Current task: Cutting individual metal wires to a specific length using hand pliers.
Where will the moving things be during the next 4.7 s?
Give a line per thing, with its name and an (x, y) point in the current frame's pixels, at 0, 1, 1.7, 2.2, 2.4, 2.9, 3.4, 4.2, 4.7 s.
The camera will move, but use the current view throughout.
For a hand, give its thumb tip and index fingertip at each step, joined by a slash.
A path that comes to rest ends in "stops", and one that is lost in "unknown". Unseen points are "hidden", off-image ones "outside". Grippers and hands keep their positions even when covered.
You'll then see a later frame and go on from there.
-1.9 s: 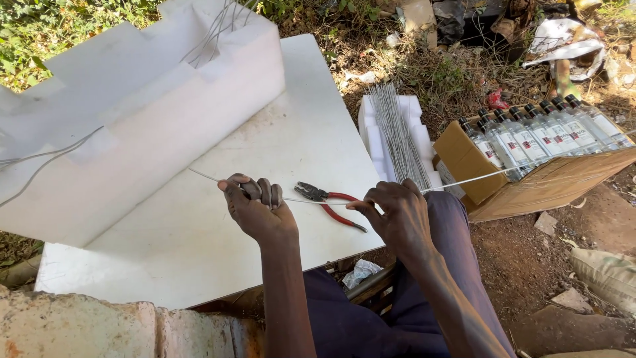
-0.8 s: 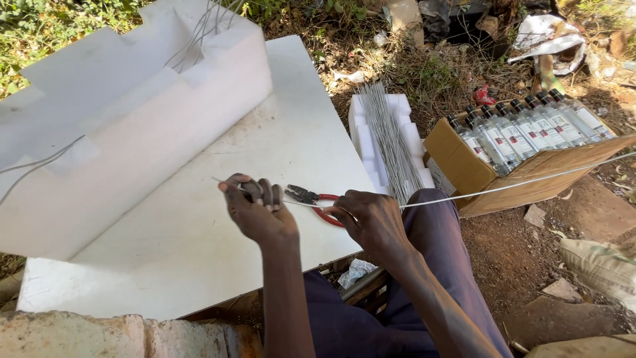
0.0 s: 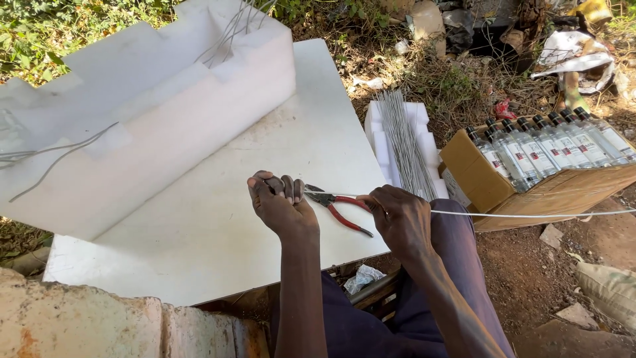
long straight metal wire: (452, 214) (466, 210) (465, 215) (466, 164) (464, 169) (453, 167) (455, 166) (447, 160) (445, 165)
left hand: (254, 177)/(269, 176) (294, 163)/(316, 171) (291, 165)/(314, 173) (341, 184)/(345, 185) (341, 189)/(341, 200) (336, 186)/(330, 204) (348, 197)/(342, 194) (330, 200)/(330, 210) (366, 197)/(366, 208)
right hand: (362, 197)/(368, 210) (352, 181)/(373, 204) (351, 180)/(373, 203) (382, 177)/(404, 187) (380, 183)/(407, 194) (371, 177)/(399, 190) (369, 183)/(394, 194) (392, 180)/(408, 184) (388, 189)/(409, 196)

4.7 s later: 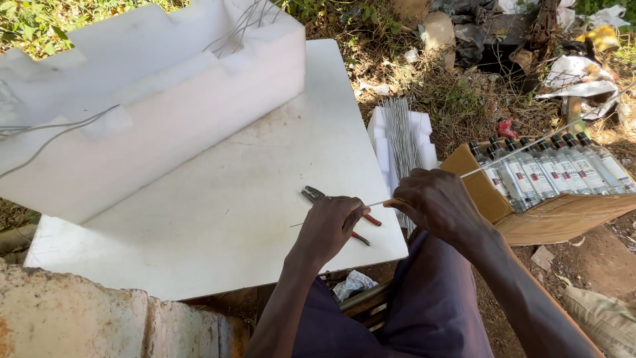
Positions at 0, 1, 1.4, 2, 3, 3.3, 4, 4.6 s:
long straight metal wire: (447, 180) (419, 183) (421, 181) (411, 188) (416, 192) (415, 194) (406, 192) (405, 194)
left hand: (365, 206)/(364, 217) (331, 203)/(315, 224) (357, 205)/(340, 225) (357, 201)/(342, 224) (348, 200)/(332, 209) (349, 203)/(332, 212) (336, 203)/(323, 205) (346, 208)/(339, 208)
right hand: (387, 200)/(408, 209) (395, 189)/(403, 196) (373, 199)/(391, 203) (368, 198)/(399, 208) (359, 199)/(388, 209) (359, 197)/(390, 210) (359, 196)/(377, 206) (371, 200)/(392, 209)

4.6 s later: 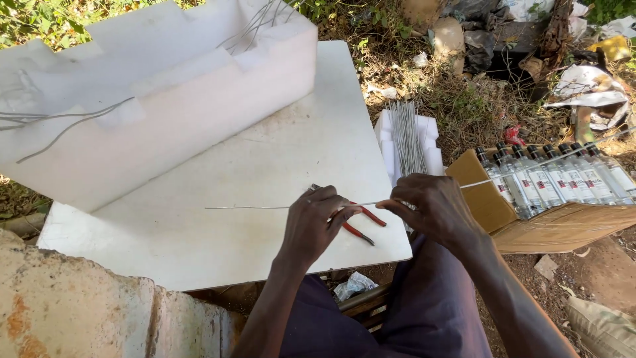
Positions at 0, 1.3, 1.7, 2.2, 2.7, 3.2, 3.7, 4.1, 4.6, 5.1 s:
long straight metal wire: (417, 196) (408, 201) (404, 199) (404, 198) (396, 203) (379, 202) (360, 202) (357, 206) (338, 206) (339, 204)
left hand: (358, 207)/(351, 208) (341, 207)/(329, 218) (339, 205)/(325, 219) (335, 205)/(333, 208) (356, 209)/(351, 210) (352, 204)/(342, 211) (331, 205)/(322, 210) (354, 205)/(345, 212) (353, 201)/(342, 212) (344, 204)/(335, 207)
right hand: (382, 200)/(403, 211) (383, 202)/(404, 213) (381, 199)/(401, 212) (377, 200)/(385, 207) (385, 204)/(393, 212) (379, 199)/(390, 212) (403, 199)/(408, 202) (389, 200)/(398, 209) (385, 196)/(398, 210) (392, 201)/(396, 195)

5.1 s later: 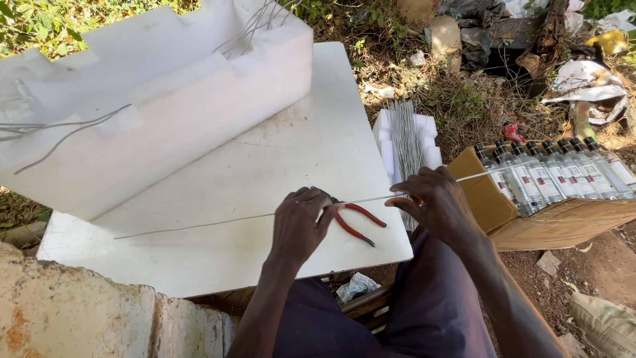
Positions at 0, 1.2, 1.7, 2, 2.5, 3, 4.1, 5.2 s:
long straight metal wire: (336, 205) (322, 212) (319, 214) (298, 219) (323, 203) (386, 183) (428, 159) (434, 159)
left hand: (341, 205)/(332, 208) (358, 205)/(349, 218) (361, 208)/(352, 214) (364, 206)/(352, 216) (334, 204)/(331, 206) (271, 200)/(268, 208) (344, 234)/(346, 239) (342, 239)/(341, 253)
right hand: (389, 200)/(393, 194) (372, 206)/(385, 216) (379, 204)/(387, 209) (377, 203)/(388, 213) (406, 188)/(406, 187) (491, 184)/(487, 176) (420, 164)/(400, 180) (420, 171)/(400, 185)

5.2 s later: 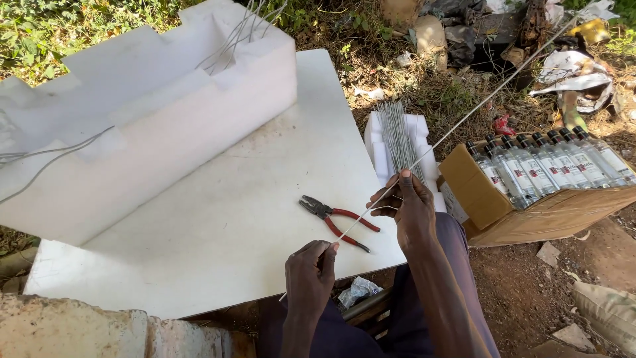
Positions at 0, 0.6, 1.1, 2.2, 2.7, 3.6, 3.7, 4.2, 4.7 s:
long straight metal wire: (419, 159) (312, 171) (298, 167) (295, 206) (304, 206) (295, 195) (295, 195) (294, 195) (301, 196)
red-handled pliers: (336, 219) (336, 219) (328, 223) (316, 266) (303, 269) (304, 260) (312, 255) (310, 244) (317, 240)
left hand: (334, 245)/(334, 259) (284, 241)/(291, 236) (280, 239)/(282, 238) (242, 311)/(250, 298) (279, 320)/(280, 313) (275, 306)/(287, 314) (276, 306)/(288, 317) (277, 302)/(290, 317) (275, 305)/(279, 315)
right hand: (406, 172)/(388, 187) (370, 205)/(368, 197) (337, 236)/(346, 217) (324, 275)/(323, 253) (318, 276)/(311, 260) (322, 267)/(322, 252) (332, 263)/(332, 249) (327, 253)/(331, 243) (333, 252)/(337, 243)

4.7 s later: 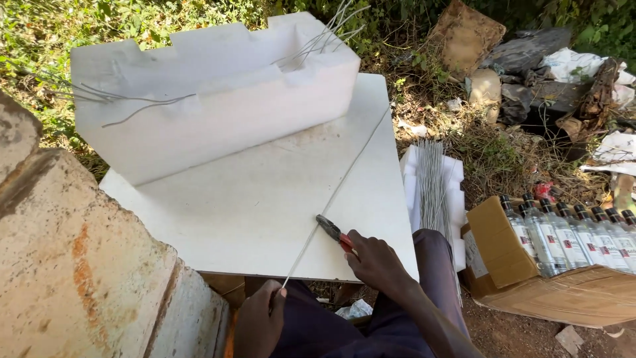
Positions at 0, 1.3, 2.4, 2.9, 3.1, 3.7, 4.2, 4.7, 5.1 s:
long straight metal wire: (333, 196) (327, 222) (320, 228) (335, 199) (372, 172) (397, 161) (413, 170) (407, 173) (397, 182)
red-handled pliers: (339, 237) (378, 189) (400, 153) (380, 180) (360, 194) (365, 202) stops
left hand: (284, 288)/(284, 299) (270, 288)/(268, 305) (262, 301)/(263, 309) (289, 282)/(295, 304) (322, 265)/(331, 275) (350, 258)/(361, 272) (362, 266)/(373, 281) (360, 268)/(370, 283) (373, 273)/(380, 286)
right hand: (349, 256)/(355, 248) (384, 204)/(390, 198) (402, 165)/(409, 158) (372, 189)/(377, 197) (353, 203)/(360, 194) (415, 161)/(395, 166) (417, 154)/(411, 175) (412, 161)/(402, 178) (398, 170)/(389, 182)

